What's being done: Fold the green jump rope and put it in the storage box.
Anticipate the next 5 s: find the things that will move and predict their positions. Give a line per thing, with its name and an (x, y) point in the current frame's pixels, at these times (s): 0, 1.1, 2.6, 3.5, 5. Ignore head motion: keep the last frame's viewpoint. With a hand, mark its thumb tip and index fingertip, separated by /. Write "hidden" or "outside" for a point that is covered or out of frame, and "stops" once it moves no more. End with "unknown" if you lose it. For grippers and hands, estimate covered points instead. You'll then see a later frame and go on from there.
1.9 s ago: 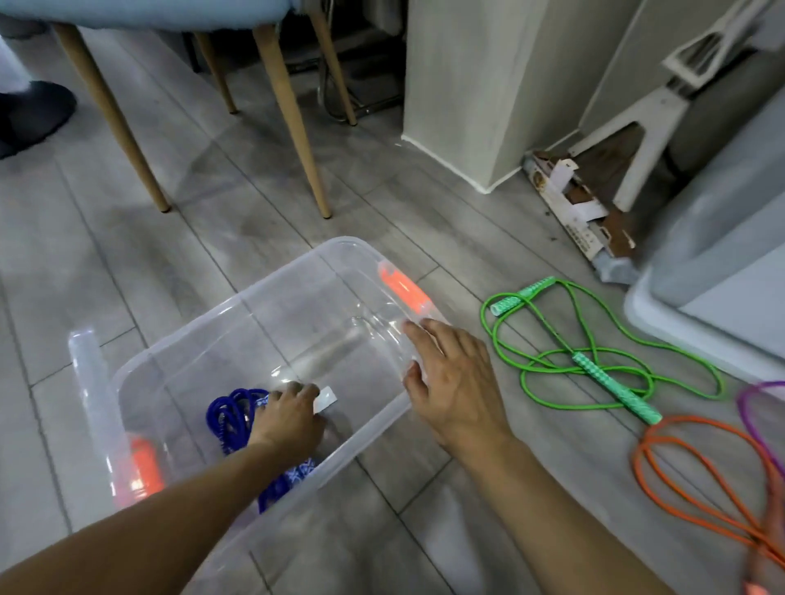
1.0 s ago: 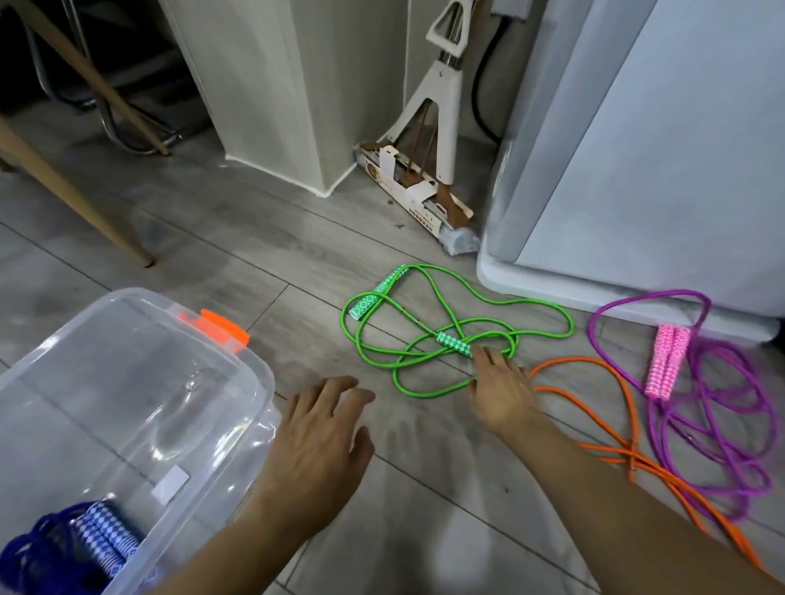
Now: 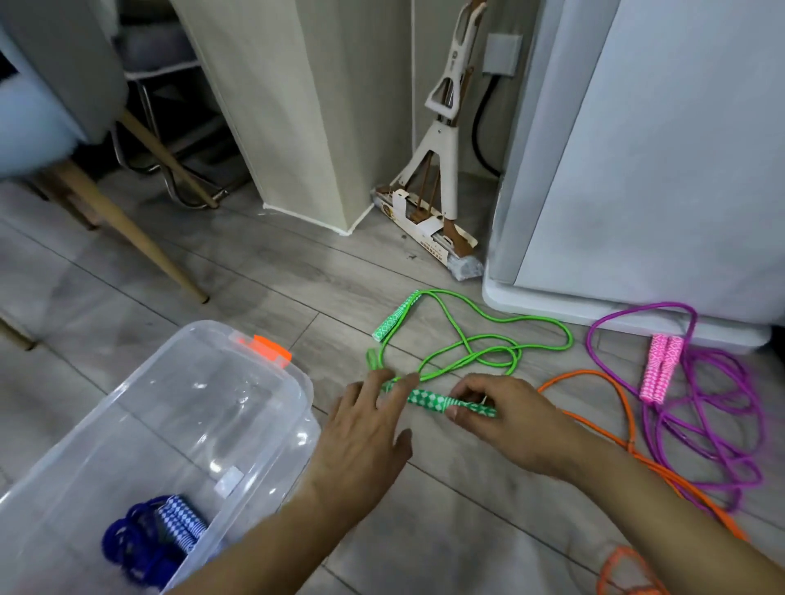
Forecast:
green jump rope: (454, 356) hidden hidden outside hidden

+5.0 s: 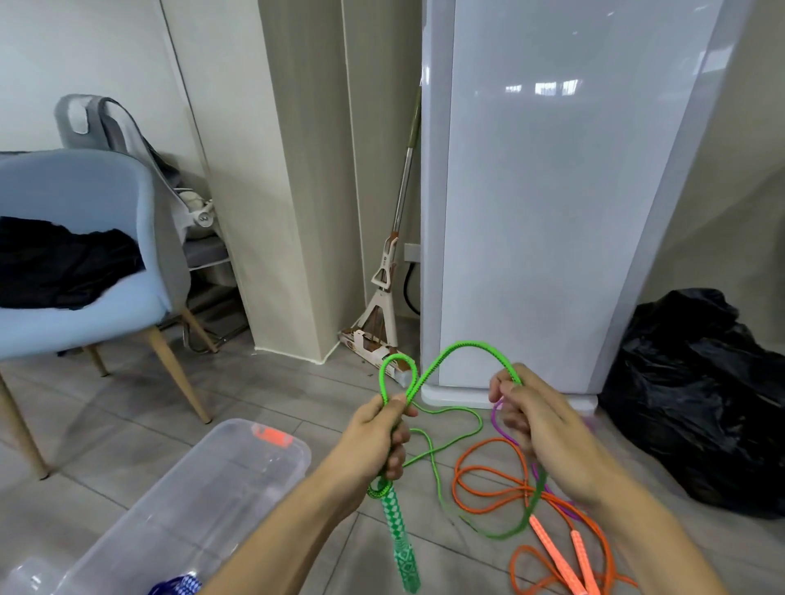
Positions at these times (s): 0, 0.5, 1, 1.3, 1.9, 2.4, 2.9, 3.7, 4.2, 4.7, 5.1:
green jump rope: (411, 411) (415, 422) (338, 408) (406, 405) (354, 413) (381, 398) (426, 419) (406, 412) (368, 412) (353, 383) (422, 412)
left hand: (400, 399)/(412, 416) (411, 402)/(420, 409) (306, 372)/(312, 385) (402, 390)/(420, 401) (337, 377)/(340, 380) (389, 376)/(393, 399) (438, 400)/(441, 440) (420, 392)/(432, 413) (372, 374)/(384, 395) (373, 372)/(381, 392) (445, 408)/(452, 433)
right hand: (496, 381)/(498, 406) (495, 380)/(498, 405) (500, 401)/(489, 414) (436, 420)/(434, 438) (428, 459)/(444, 496) (482, 404)/(479, 427) (446, 414)/(459, 448) (446, 413)/(451, 440) (417, 443)/(433, 478) (471, 411)/(470, 434) (456, 405)/(464, 429)

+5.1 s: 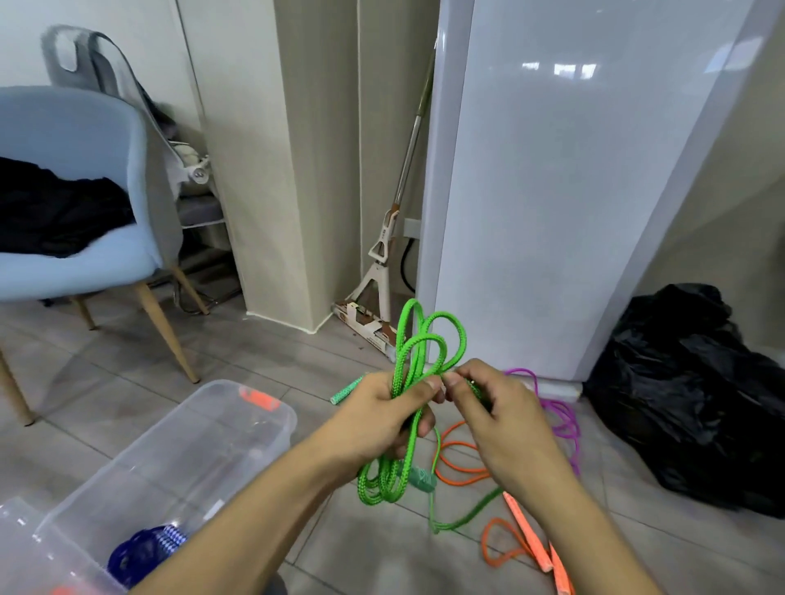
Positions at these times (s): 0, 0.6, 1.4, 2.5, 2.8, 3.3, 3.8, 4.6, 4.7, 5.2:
green jump rope: (411, 380) (301, 368) (388, 386) (419, 397) (405, 391) (322, 374) (389, 389) (304, 375) (314, 377) (362, 376)
left hand: (434, 379)/(439, 404) (311, 331)/(314, 339) (400, 349)/(405, 378) (438, 374)/(449, 401) (423, 388)/(421, 405) (328, 333)/(327, 341) (408, 365)/(412, 379) (310, 327)/(304, 338) (329, 334)/(322, 343) (368, 365)/(371, 372)
right hand: (446, 376)/(451, 401) (502, 386)/(504, 420) (404, 409)/(417, 441) (458, 364)/(463, 392) (433, 387)/(439, 411) (478, 411)/(496, 441) (452, 371)/(456, 401) (471, 417)/(484, 445) (485, 397)/(490, 426) (507, 394)/(506, 414)

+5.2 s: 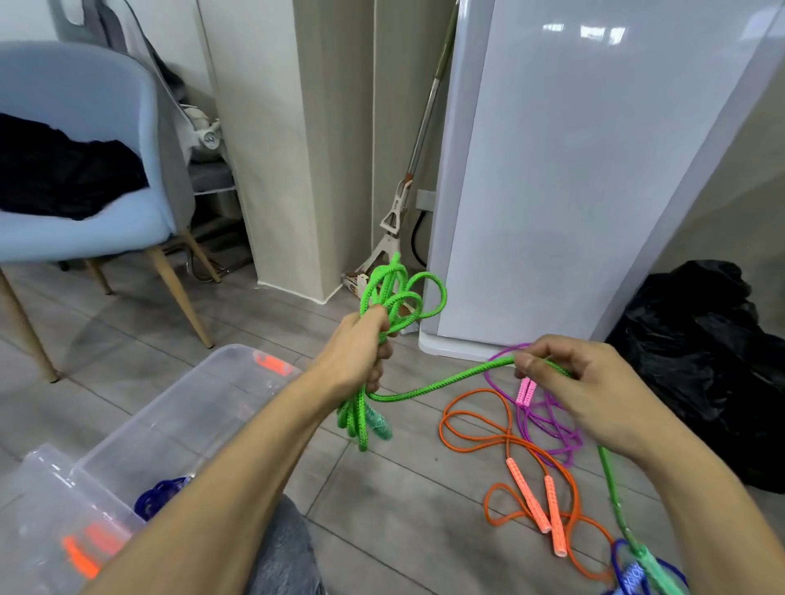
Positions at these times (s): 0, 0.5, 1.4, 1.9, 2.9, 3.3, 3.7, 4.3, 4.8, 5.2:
green jump rope: (380, 337) (363, 352) (399, 389) (489, 420) (453, 422) (420, 373) (390, 354) (403, 345) (389, 341) (389, 315)
left hand: (385, 327)/(389, 334) (388, 322)/(366, 348) (410, 331)/(413, 371) (468, 389)/(455, 411) (455, 362)/(433, 383) (412, 363)/(416, 369) (356, 329)/(356, 337) (391, 336)/(389, 341) (379, 309)/(388, 332) (386, 286)/(387, 308)
right hand: (523, 358)/(522, 376) (525, 357)/(519, 367) (524, 417)/(525, 435) (506, 327)/(506, 329) (466, 317)/(477, 330) (445, 376)/(443, 400) (419, 444)/(421, 443) (447, 355)/(447, 386) (442, 414)/(438, 437) (535, 402)/(511, 365)

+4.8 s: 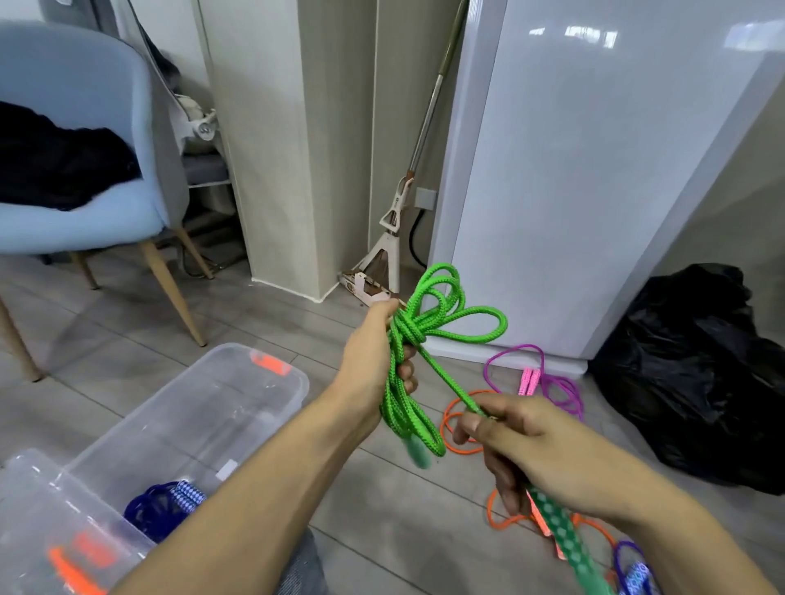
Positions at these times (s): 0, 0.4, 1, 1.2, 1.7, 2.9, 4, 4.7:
green jump rope: (411, 343) (415, 316) (480, 356) (468, 347) (426, 332) (424, 337) (442, 340) (458, 437)
left hand: (398, 310)/(409, 334) (408, 285)/(407, 308) (465, 305)/(479, 334) (449, 294)/(462, 316) (426, 287)/(427, 308) (414, 284)/(400, 310) (416, 307)/(438, 326) (512, 436)/(517, 430)
right hand: (469, 421)/(465, 445) (583, 412)/(552, 371) (594, 313)/(593, 343) (564, 341)/(579, 366) (537, 350)/(531, 367) (432, 396)/(460, 373) (462, 371)/(460, 361) (501, 395)/(506, 435)

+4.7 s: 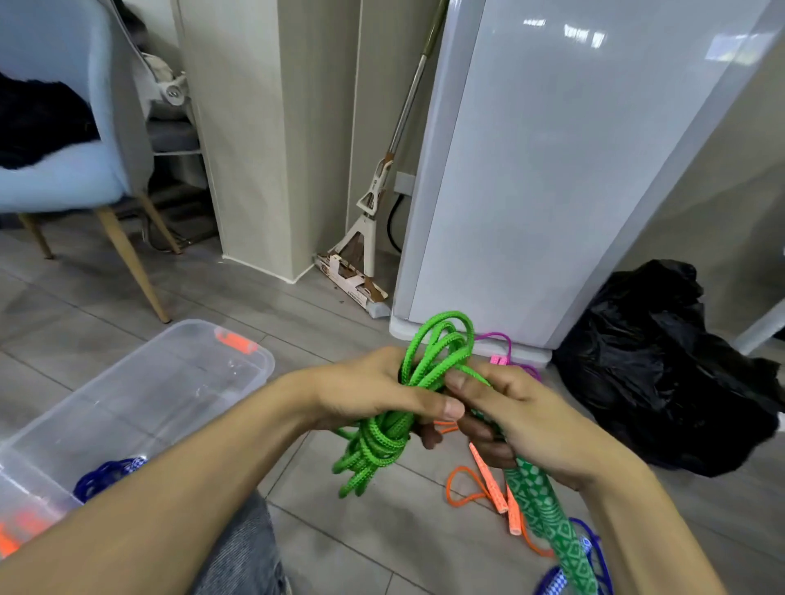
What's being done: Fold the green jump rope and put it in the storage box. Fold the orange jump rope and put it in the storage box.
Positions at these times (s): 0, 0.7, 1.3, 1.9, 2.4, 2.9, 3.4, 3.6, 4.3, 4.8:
green jump rope: (405, 411) (362, 358) (350, 358) (270, 359) (167, 374) (149, 413) (172, 429) (178, 433) (165, 387) hidden
left hand: (458, 411)/(462, 404) (384, 294)/(381, 317) (383, 325)/(375, 322) (323, 339)/(320, 320) (203, 358)/(205, 351) (167, 394)/(154, 404) (188, 435)/(141, 440) (196, 453)/(170, 452) (243, 366)/(240, 345) (376, 357)/(383, 337)
right hand: (449, 371)/(452, 410) (464, 358)/(476, 390) (465, 343)/(472, 337) (316, 283)/(306, 265) (187, 324)/(174, 315) (172, 380)/(170, 373) (209, 389)/(209, 386) (212, 390)/(210, 385) (270, 362)/(268, 336) (415, 375)/(415, 352)

